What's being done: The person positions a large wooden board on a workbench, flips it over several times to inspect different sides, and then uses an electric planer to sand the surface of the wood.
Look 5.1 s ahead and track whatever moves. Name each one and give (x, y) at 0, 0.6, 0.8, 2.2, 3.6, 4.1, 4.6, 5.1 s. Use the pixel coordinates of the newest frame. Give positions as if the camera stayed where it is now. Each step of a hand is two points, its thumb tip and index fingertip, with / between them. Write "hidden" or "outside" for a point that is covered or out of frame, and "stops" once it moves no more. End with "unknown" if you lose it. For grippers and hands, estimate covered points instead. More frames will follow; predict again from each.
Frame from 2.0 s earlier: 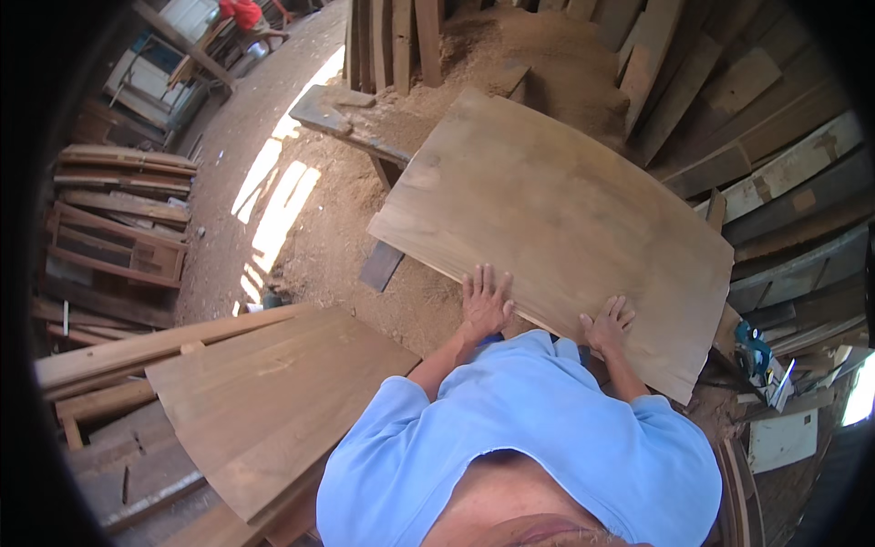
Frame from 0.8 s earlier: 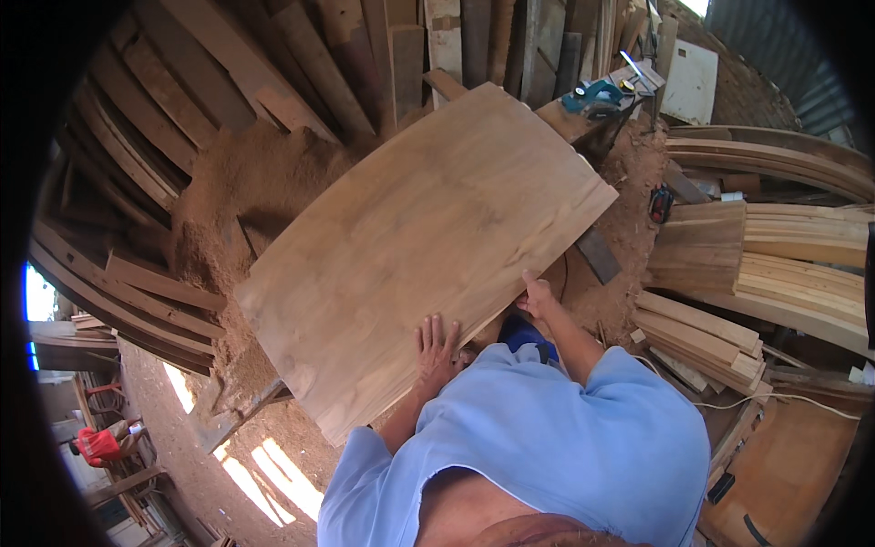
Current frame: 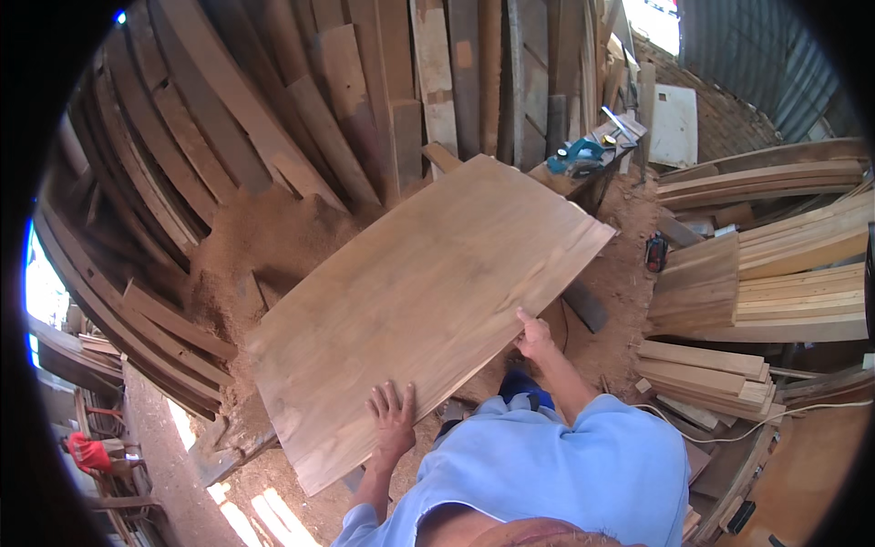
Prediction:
large wooden board: (431, 301) (379, 272) (344, 242) (282, 223) (324, 216) (328, 213) (264, 251) (241, 284)
left hand: (403, 423)/(410, 386) (237, 366)/(250, 333) (213, 288)/(205, 268) (203, 228)/(164, 235) (212, 327)/(213, 330) (211, 328)/(212, 329) (228, 356)/(227, 353) (246, 363)/(244, 356)
right hand: (519, 307)/(516, 308) (489, 227)/(477, 225) (443, 165)/(434, 169) (295, 91)/(319, 92) (296, 82)/(311, 89) (299, 81)/(313, 89) (341, 72)/(343, 75) (245, 161)/(273, 139)

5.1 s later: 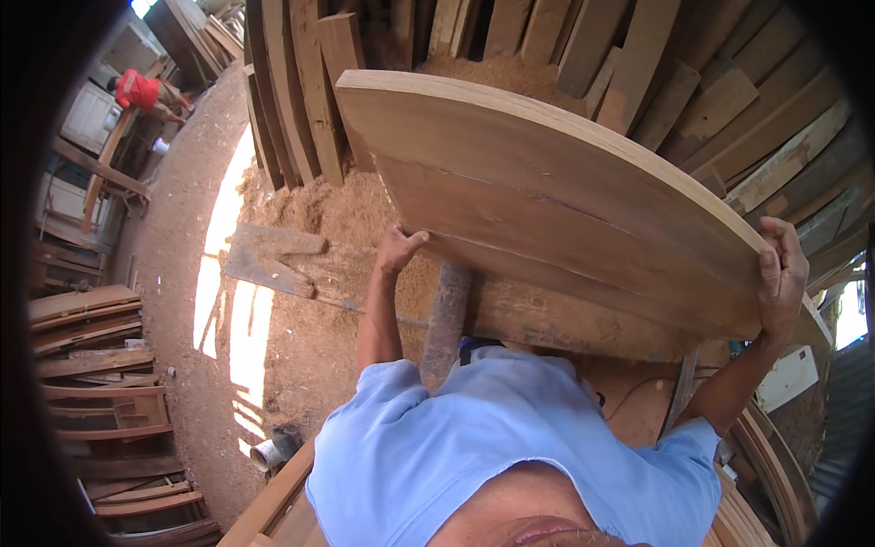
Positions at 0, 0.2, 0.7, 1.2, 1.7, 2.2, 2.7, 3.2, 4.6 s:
large wooden board: (561, 212) (553, 205) (543, 249) (525, 282) (523, 299) (522, 289) (514, 162) (594, 199) (673, 277)
left hand: (429, 236)/(426, 221) (440, 244)/(433, 226) (427, 262)/(417, 257) (429, 265)/(420, 261) (427, 267)/(419, 260) (425, 266)/(417, 261) (408, 251)/(398, 243) (418, 200)/(418, 194) (575, 52)/(537, 53)
right hand: (766, 243)/(765, 229) (681, 228)/(714, 195) (711, 277)/(711, 239) (641, 285)/(662, 255) (646, 311)/(660, 281) (656, 292)/(660, 252) (619, 131)/(659, 134) (572, 90)/(621, 95) (677, 199)/(703, 180)

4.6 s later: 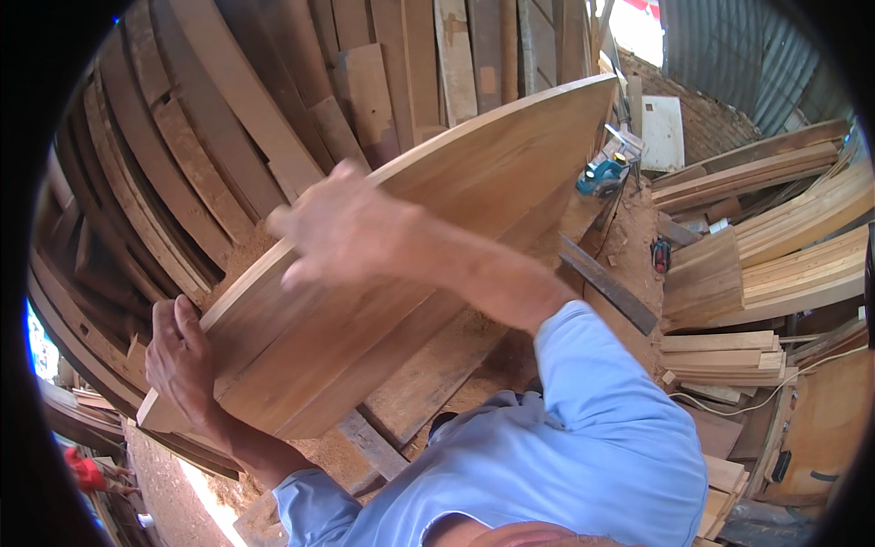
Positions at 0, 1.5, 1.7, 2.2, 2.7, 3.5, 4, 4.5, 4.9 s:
large wooden board: (403, 280) (464, 207) (483, 187) (528, 162) (528, 171) (478, 339) (454, 360) (469, 228) (539, 146)
left hand: (178, 299)/(179, 312) (150, 308)/(151, 312) (169, 289)/(168, 291) (260, 236)/(225, 237) (211, 270)/(194, 267) (235, 228)/(220, 256) (224, 237)/(214, 258) (269, 211)/(256, 202) (324, 150)/(313, 166)
right hand: (292, 281)/(308, 228) (588, 107)/(595, 107) (593, 106)/(588, 107) (596, 117)/(576, 112) (590, 140)/(567, 141) (559, 232)/(570, 220) (557, 231)/(569, 219) (553, 216)/(562, 217) (598, 104)/(576, 101)

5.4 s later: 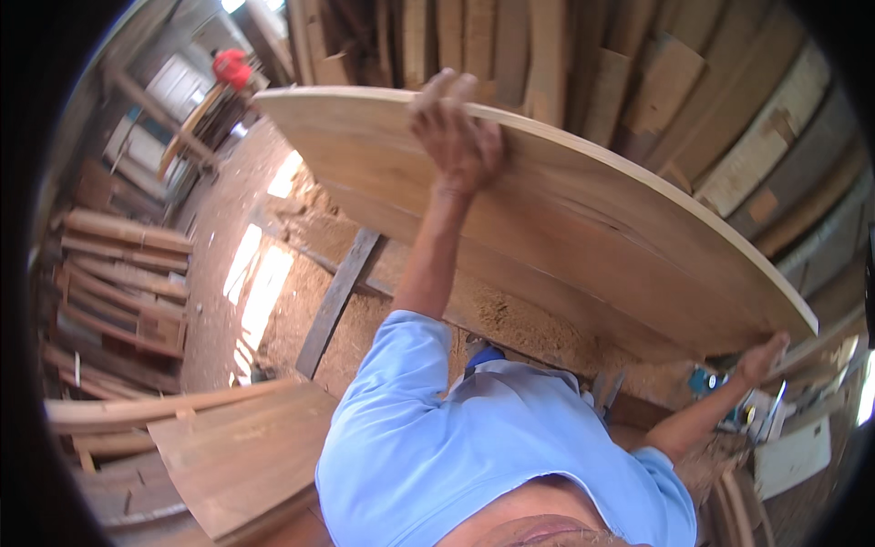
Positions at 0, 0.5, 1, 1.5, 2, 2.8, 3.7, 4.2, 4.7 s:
large wooden board: (526, 232) (517, 220) (507, 233) (492, 228) (484, 243) (516, 289) (506, 313) (503, 311) (482, 313)
left hand: (491, 116)/(469, 78) (465, 253)/(441, 241) (444, 250)/(463, 246) (440, 250)/(458, 241) (409, 303)/(429, 293) (381, 341)/(399, 338) (379, 344)/(393, 343) (394, 334)/(411, 336) (396, 345)/(412, 350)
right hand: (781, 332)/(779, 323) (801, 335)/(797, 329) (818, 383)/(816, 361) (814, 401)/(810, 370) (818, 320)/(813, 317) (706, 292)/(703, 309) (611, 381)/(631, 376) (590, 442)/(614, 443) (557, 460)/(582, 467)

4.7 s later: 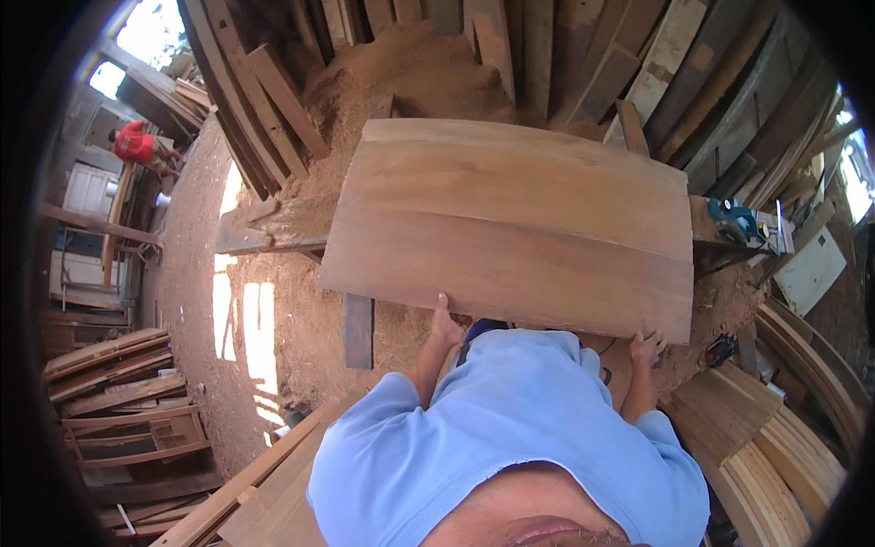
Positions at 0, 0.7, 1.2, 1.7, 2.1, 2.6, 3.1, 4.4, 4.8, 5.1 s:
large wooden board: (513, 223) (503, 221) (530, 151) (528, 153) (516, 200) (517, 227) (505, 227) (535, 206) stops
left hand: (439, 292)/(455, 292) (404, 270)/(406, 264) (448, 145)/(388, 152) (421, 137)/(394, 141) (442, 253)/(433, 241) (459, 295)/(463, 290) (425, 292)/(433, 296) (503, 234)/(495, 204) (483, 235)/(476, 208) (472, 246)/(460, 219)
right hand: (638, 333)/(660, 331) (651, 317)/(639, 319) (738, 214)/(727, 219) (733, 220)/(723, 226) (689, 282)/(681, 279) (667, 303)/(653, 303) (635, 308)/(622, 315) (577, 376)/(576, 380) (555, 392)/(553, 395) (537, 447)/(532, 453)

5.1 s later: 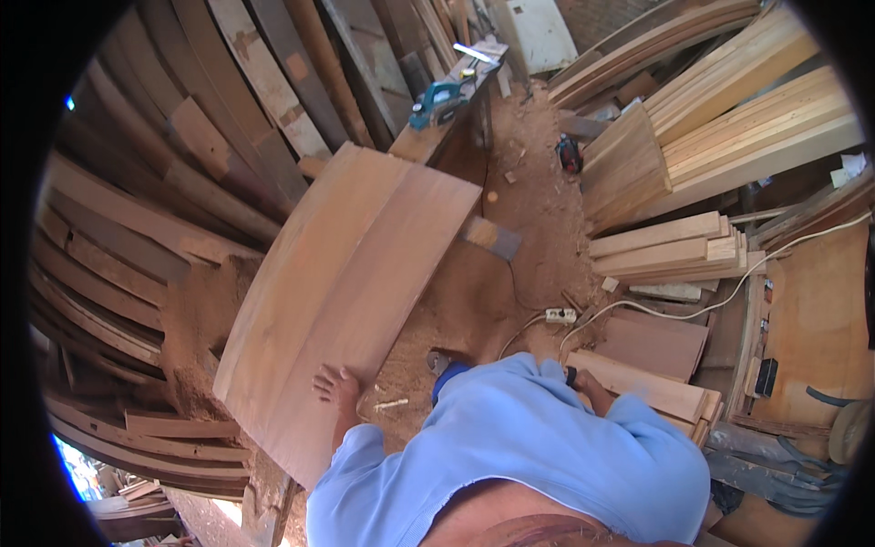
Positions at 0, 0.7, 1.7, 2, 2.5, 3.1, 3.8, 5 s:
large wooden board: (339, 287) (339, 287) (339, 287) (339, 287) (339, 287) (347, 297) (358, 300) (379, 276)
left hand: (344, 368)/(319, 366) (380, 307)/(352, 314) (382, 251)/(358, 250) (391, 246)/(369, 250) (424, 235)/(399, 246) (411, 306)/(425, 339) (433, 334)/(444, 350) (445, 221)/(431, 240)
right hand: (565, 378)/(571, 383) (574, 348)/(574, 355) (582, 227)/(584, 233) (553, 198)/(557, 202) (527, 153)/(534, 156) (400, 159)/(403, 163) (412, 177)/(418, 177) (433, 113)/(434, 115)

